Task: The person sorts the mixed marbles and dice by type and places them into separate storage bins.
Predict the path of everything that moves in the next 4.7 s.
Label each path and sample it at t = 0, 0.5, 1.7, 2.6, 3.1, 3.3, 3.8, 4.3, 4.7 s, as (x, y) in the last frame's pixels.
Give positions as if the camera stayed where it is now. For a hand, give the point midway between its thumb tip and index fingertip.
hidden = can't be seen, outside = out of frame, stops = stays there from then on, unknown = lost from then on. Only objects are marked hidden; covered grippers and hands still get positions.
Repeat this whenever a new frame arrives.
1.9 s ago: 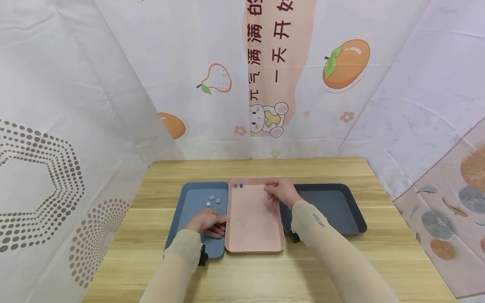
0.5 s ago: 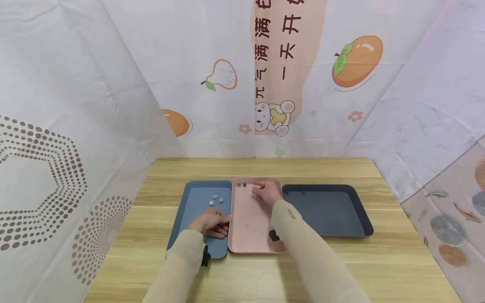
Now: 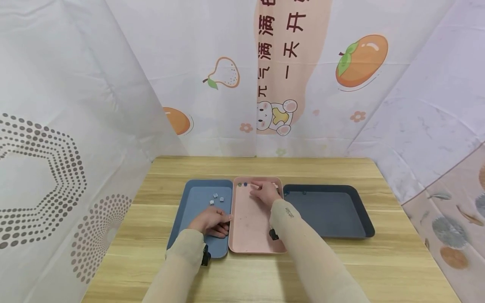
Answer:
green glass marble: (239, 184) (239, 184) (239, 184) (237, 195) (236, 202) (236, 203) (241, 202) (248, 194) (262, 188)
right hand: (249, 188) (247, 188) (243, 190) (234, 198) (233, 204) (234, 206) (238, 205) (248, 198) (260, 190)

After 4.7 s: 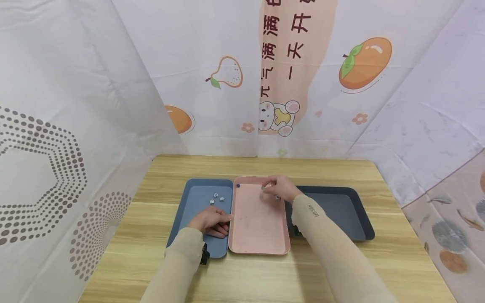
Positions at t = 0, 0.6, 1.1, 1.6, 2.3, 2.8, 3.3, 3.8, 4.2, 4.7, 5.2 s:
green glass marble: (263, 189) (286, 187) (301, 189) (310, 192) (312, 196) (313, 198) (312, 199) (312, 199) (312, 199) (309, 194) (309, 194)
right hand: (261, 190) (285, 188) (300, 190) (309, 193) (311, 196) (313, 200) (313, 201) (312, 202) (313, 201) (315, 201) (313, 192)

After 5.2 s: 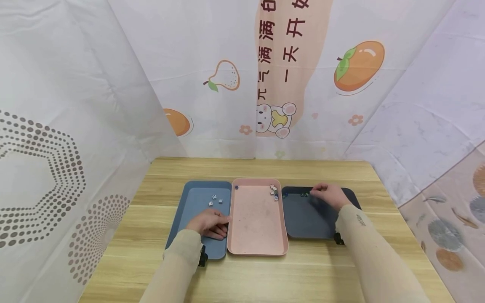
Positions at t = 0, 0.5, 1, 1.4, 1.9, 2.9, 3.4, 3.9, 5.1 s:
right hand: (311, 193) (300, 185) (287, 184) (273, 185) (264, 187) (251, 189) (249, 190) (243, 192) (236, 192)

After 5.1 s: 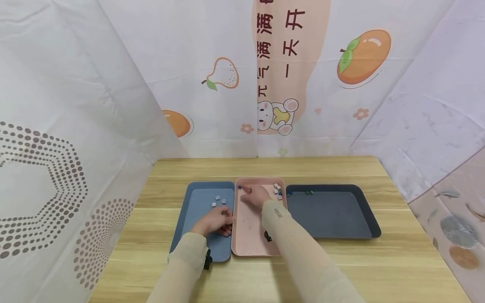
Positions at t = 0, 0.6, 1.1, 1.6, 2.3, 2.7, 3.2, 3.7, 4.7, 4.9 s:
blue glass marble: (239, 188) (240, 197) (239, 202) (238, 204) (243, 202) (251, 196) (265, 187) (280, 182) (313, 185) (317, 187)
right hand: (239, 192) (237, 199) (237, 204) (237, 208) (240, 205) (249, 198) (263, 187) (278, 183) (313, 186) (317, 188)

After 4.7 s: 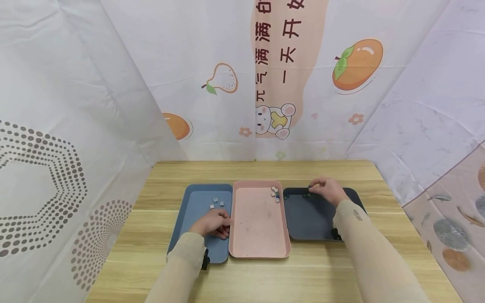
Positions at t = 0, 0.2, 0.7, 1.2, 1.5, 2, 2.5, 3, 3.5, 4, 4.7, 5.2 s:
blue glass marble: (309, 188) (313, 189) (316, 195) (315, 199) (314, 200) (314, 200) (312, 196) (312, 196) (312, 196) hidden hidden hidden
right hand: (309, 189) (313, 191) (316, 198) (316, 202) (316, 204) (316, 203) (317, 203) (322, 200) (316, 193) (300, 199) (287, 208) (283, 213)

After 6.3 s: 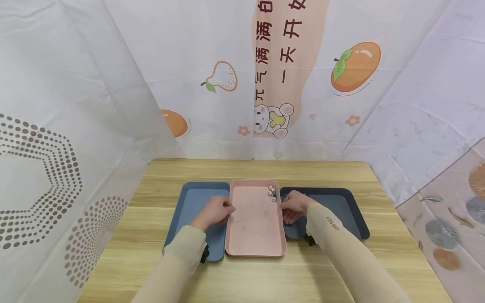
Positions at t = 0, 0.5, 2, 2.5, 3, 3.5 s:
left hand: (231, 213) (248, 198) (270, 195) (270, 197) stops

